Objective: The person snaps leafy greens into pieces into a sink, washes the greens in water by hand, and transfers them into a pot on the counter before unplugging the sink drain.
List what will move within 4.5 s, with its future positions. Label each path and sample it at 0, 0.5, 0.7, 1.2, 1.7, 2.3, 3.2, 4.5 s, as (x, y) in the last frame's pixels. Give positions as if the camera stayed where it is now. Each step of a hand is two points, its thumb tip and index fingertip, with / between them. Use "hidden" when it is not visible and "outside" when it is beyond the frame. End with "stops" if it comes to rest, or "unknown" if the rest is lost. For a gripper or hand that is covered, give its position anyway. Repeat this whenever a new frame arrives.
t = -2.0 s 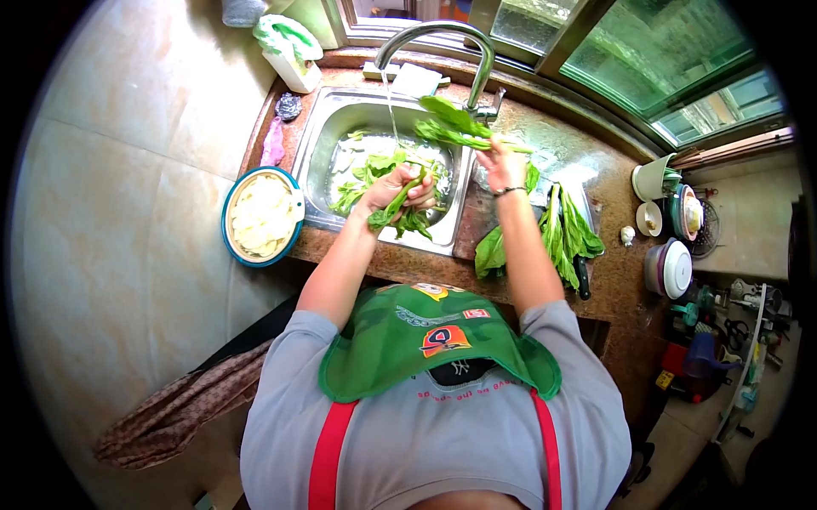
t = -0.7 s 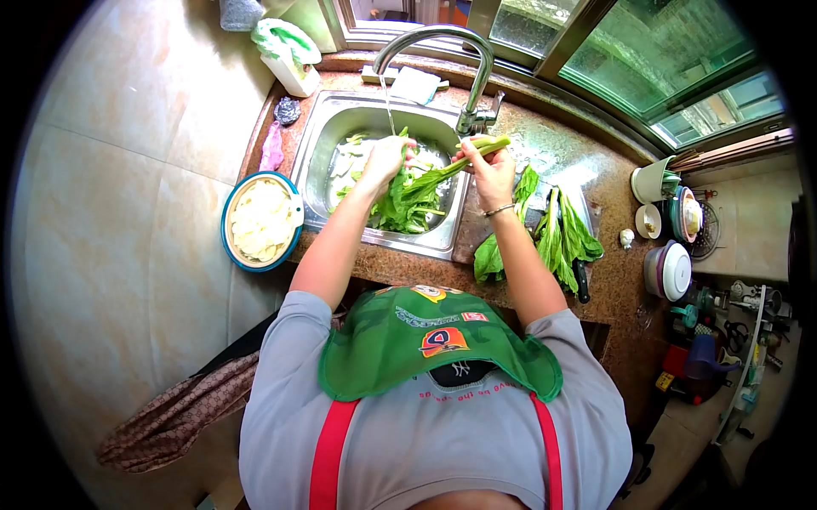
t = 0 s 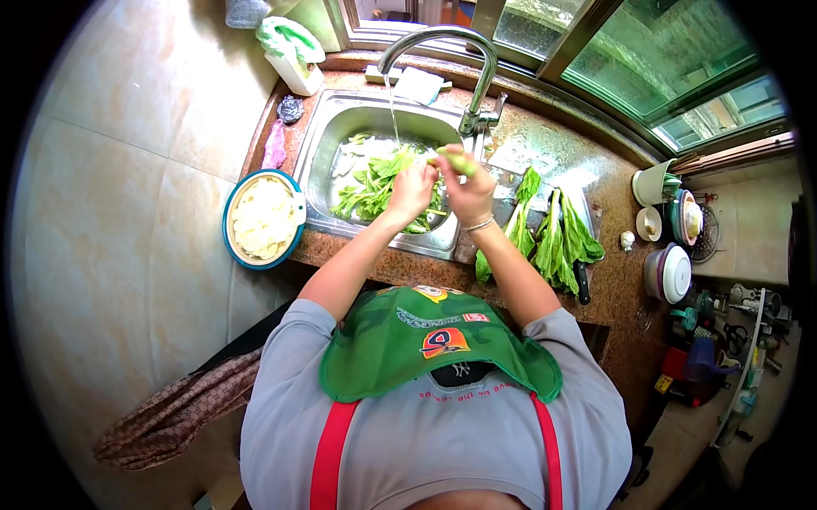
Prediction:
left hand: (431, 167)/(430, 177) (404, 149)/(403, 147) (444, 159)/(431, 164) (441, 165)/(434, 177) (437, 172)/(433, 193) (391, 170)/(396, 184) (384, 155)/(395, 163) (329, 382)/(329, 383)
right hand: (441, 162)/(447, 155) (495, 135)/(471, 139) (467, 140)/(451, 142) (442, 159)/(442, 153) (437, 162)/(437, 152) (444, 170)/(453, 149) (423, 204)/(421, 198) (432, 186)/(429, 181)

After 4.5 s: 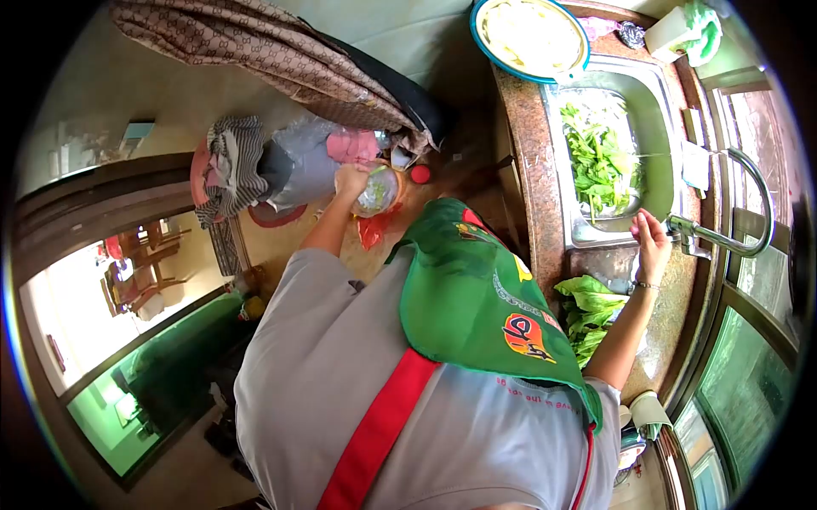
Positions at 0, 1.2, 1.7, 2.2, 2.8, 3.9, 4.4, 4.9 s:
leafy green stalk with broad leaves: (642, 322) (642, 322) (642, 322) (636, 318) (678, 327) (682, 295) (688, 287) (697, 279)
left hand: (370, 172)/(367, 172) (641, 299)/(635, 290) (634, 180)/(645, 149) (639, 278)/(638, 273) (658, 278)/(656, 278) (662, 257)/(657, 264) (670, 247)/(660, 251) (671, 237)/(667, 246)
right hand: (642, 217)/(641, 210) (650, 316)/(649, 318) (647, 322)/(642, 327) (649, 299)/(645, 299) (678, 299)/(681, 295) (678, 274)/(683, 267) (669, 262)/(680, 263) (681, 267)/(684, 264)

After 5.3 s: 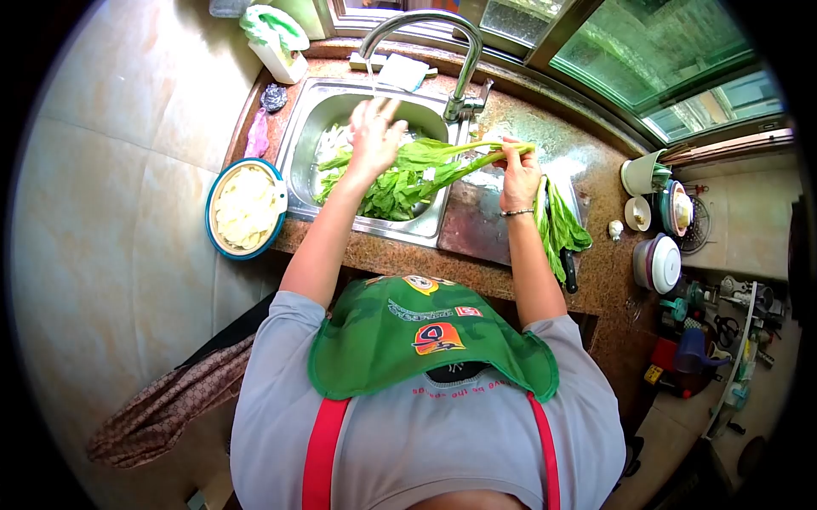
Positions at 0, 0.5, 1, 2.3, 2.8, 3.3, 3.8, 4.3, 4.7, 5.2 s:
leafy green stalk with broad leaves: (440, 166) (449, 167) (433, 181) (437, 160) hidden hidden hidden hidden hidden hidden
large leafy green stalk: (549, 231) (549, 231) (549, 231) (549, 231) (549, 231) (548, 231) (559, 194) (521, 209) (512, 204) (510, 196)
left hand: (398, 120)/(396, 101) (442, 145)/(439, 155) (440, 146)/(454, 156) (446, 151)/(443, 159) (378, 134)/(373, 132) (443, 161)/(439, 158) (518, 194)/(508, 179) (490, 171)/(489, 181) (470, 179)/(470, 176) (456, 179)/(463, 170)
right hand: (508, 144)/(506, 138) (478, 149)/(478, 142) (478, 138)/(474, 131) (455, 151)/(451, 142) (510, 159)/(509, 157) (531, 203)/(547, 203) (532, 171)/(531, 164) (507, 163)/(502, 173) (508, 194)/(502, 186) (501, 191)/(496, 185)

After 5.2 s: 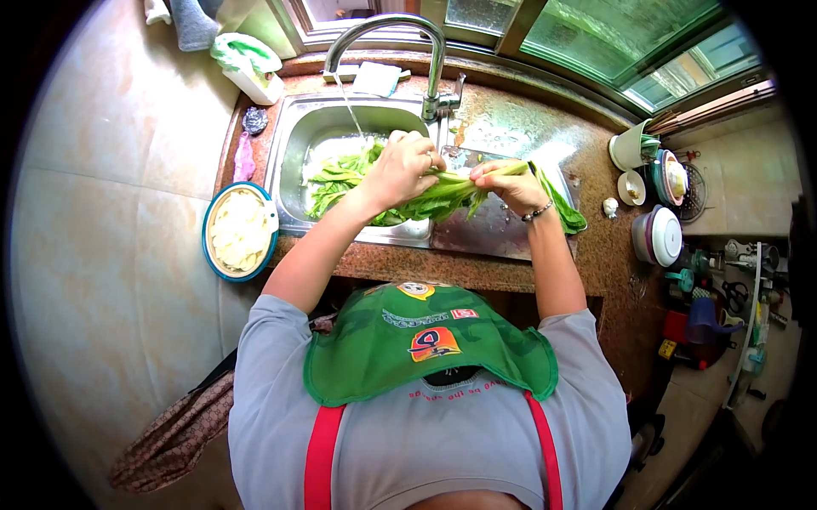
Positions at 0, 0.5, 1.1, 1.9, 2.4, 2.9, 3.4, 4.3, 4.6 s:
large leafy green stalk: (453, 189) (444, 202) (440, 205) (418, 174) (420, 179) (414, 189) (416, 171) (415, 160) (429, 162)
left hand: (434, 177)/(439, 168) (422, 193)/(431, 179) (419, 201)/(411, 197) (372, 136)/(361, 116) (403, 164)/(408, 157) (418, 186)/(424, 176) (421, 173)/(418, 168) (426, 166)/(417, 148) (428, 175)/(423, 166)
right hand: (481, 183)/(476, 179) (471, 179)/(463, 176) (445, 183)/(445, 183) (444, 175)/(448, 165) (444, 177)/(447, 167) (433, 185)/(434, 174) (423, 178)/(428, 163) (453, 147)/(450, 148) (447, 151)/(442, 154)

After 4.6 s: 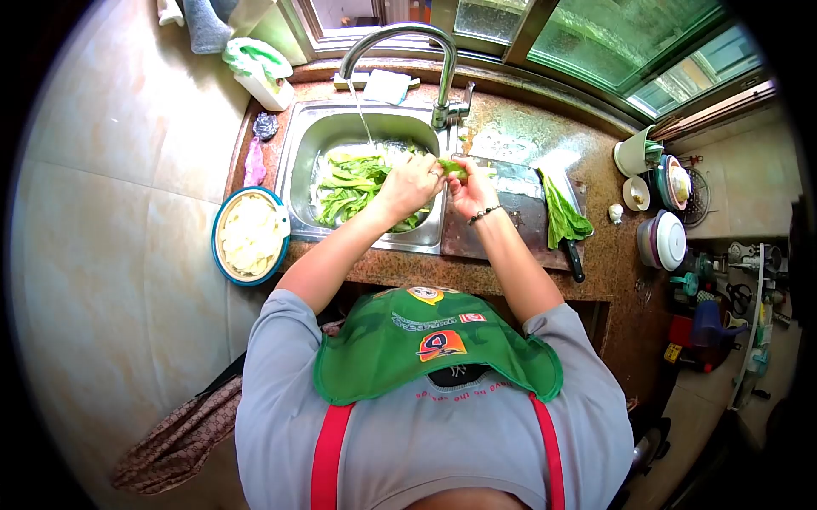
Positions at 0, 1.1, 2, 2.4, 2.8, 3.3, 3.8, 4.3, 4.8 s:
small leafy green stalk: (563, 214) (563, 214) (563, 214) (567, 217) (543, 188) (490, 194) (462, 193) (452, 192) (447, 181)
left hand: (440, 182)/(435, 173) (404, 147)/(396, 131) (372, 169)/(347, 160) (394, 182)/(392, 179) (480, 178)/(480, 171) (483, 175)/(476, 168) (465, 168)/(465, 150) (458, 171)/(457, 163) (406, 131)/(409, 137)
right hand: (458, 158)/(453, 161) (465, 154)/(453, 159) (438, 183)/(446, 160) (550, 182)/(553, 178) (551, 162)/(541, 145) (507, 156)/(497, 150) (483, 164)/(477, 159) (471, 161)/(468, 157) (478, 153)/(473, 149)

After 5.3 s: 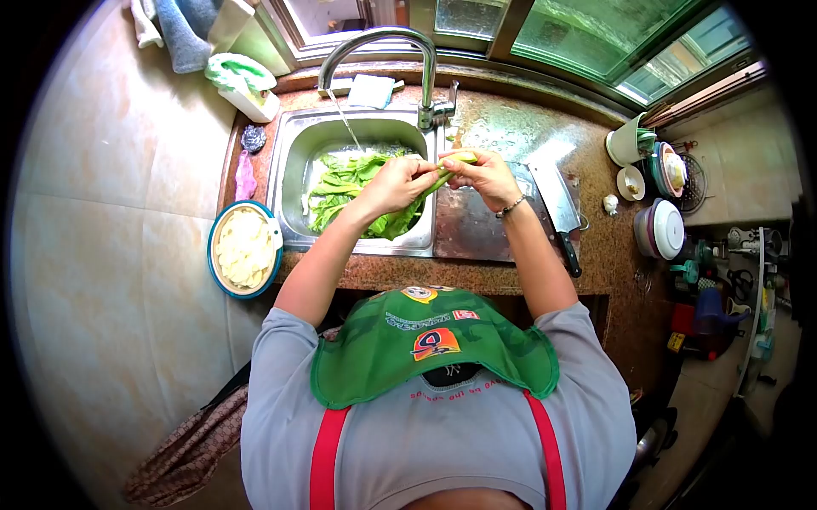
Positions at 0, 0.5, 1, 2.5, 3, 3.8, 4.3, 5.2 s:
pile of snapped greens: (359, 195) (359, 195) (359, 195) (324, 169) (332, 167) (329, 170) (328, 173) (343, 167)
left hand: (437, 178)/(439, 181) (436, 168)/(434, 162) (421, 172)/(425, 178) (376, 205)/(377, 172) (341, 184)/(334, 178) (350, 202)/(339, 177) (340, 219)/(328, 193) (362, 214)/(344, 197)
right hand: (450, 162)/(444, 159) (439, 164)/(441, 156) (441, 158)/(438, 158) (433, 100)/(446, 97) (354, 184)/(355, 168) (368, 181)/(372, 163) (368, 202)/(352, 190) (384, 172)/(390, 155)

